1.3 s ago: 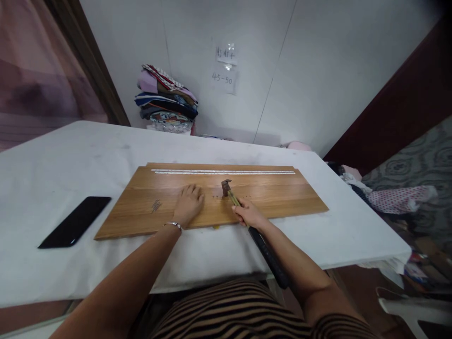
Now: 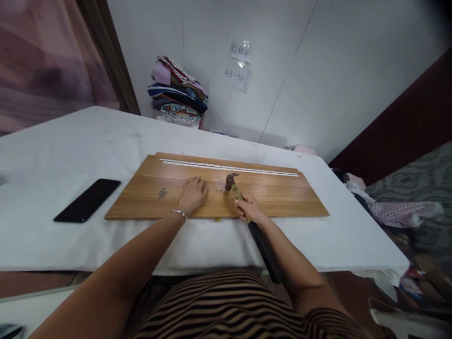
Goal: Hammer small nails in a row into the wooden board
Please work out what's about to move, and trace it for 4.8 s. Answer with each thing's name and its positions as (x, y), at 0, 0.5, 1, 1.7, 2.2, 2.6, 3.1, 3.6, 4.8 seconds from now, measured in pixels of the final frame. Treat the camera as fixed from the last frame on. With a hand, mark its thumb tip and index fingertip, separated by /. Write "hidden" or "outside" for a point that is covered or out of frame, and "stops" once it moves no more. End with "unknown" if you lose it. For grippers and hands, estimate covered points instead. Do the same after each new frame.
claw hammer with yellow and black handle: (250, 221) (251, 221) (252, 220) (253, 220) (252, 220) (252, 211) (204, 205) (189, 223) (197, 224)
left hand: (205, 187)/(206, 185) (205, 187)/(206, 185) (205, 187)/(206, 185) (205, 187)/(206, 185) (205, 188)/(205, 185) (201, 179)/(202, 177) (222, 165)/(220, 174) (219, 178)/(218, 186) (227, 186)/(223, 192)
right hand: (231, 201)/(237, 201) (231, 201)/(239, 201) (233, 199)/(241, 200) (234, 198)/(241, 200) (233, 199)/(240, 200) (237, 190)/(241, 191) (204, 190)/(205, 172) unknown

